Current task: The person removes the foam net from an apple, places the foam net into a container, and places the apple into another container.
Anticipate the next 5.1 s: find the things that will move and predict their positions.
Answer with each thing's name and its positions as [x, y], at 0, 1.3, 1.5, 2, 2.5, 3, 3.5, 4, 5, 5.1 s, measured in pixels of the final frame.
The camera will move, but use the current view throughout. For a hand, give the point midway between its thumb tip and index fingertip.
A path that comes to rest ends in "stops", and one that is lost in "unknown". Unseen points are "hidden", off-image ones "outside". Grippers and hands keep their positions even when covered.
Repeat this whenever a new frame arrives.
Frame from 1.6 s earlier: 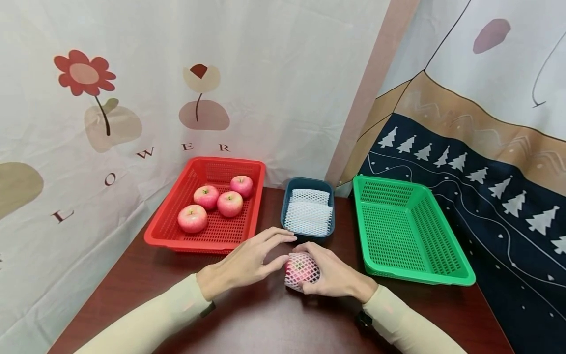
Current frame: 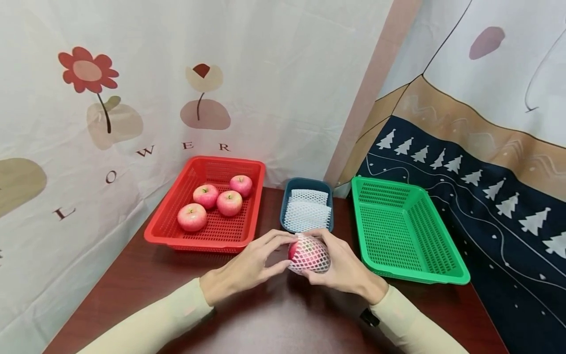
red apple: [306, 255] [298, 252] [295, 250] [291, 246] [287, 242] stops
white foam net: [310, 254] [313, 251] [315, 250] [318, 251] [321, 250] [328, 235] [329, 208] [321, 187] [303, 196] [302, 198]
right hand: [295, 254] [296, 248] [299, 249] [304, 247] [311, 243] [320, 227] [320, 200] [316, 179] [296, 197] [293, 201]

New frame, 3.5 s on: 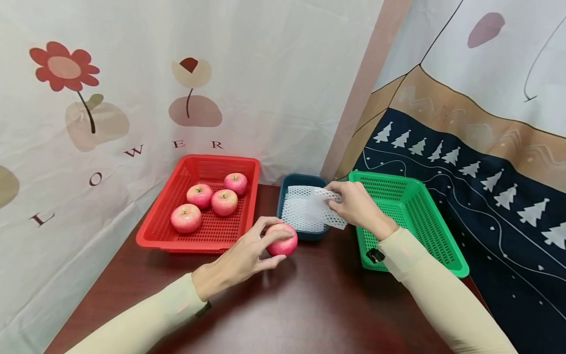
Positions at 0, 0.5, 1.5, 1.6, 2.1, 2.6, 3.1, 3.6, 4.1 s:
red apple: [281, 241] [283, 241] [283, 243] [283, 243] [283, 242] [281, 237] [272, 226] [256, 212] [242, 204]
white foam net: [328, 207] [318, 185] [300, 195] [299, 197] [301, 200] [304, 197] stops
left hand: [281, 248] [282, 249] [282, 250] [282, 250] [282, 249] [280, 244] [271, 230] [255, 212] [239, 201]
right hand: [317, 197] [313, 176] [293, 194] [290, 198] [289, 203] [292, 191] [295, 195] [301, 206] [314, 211]

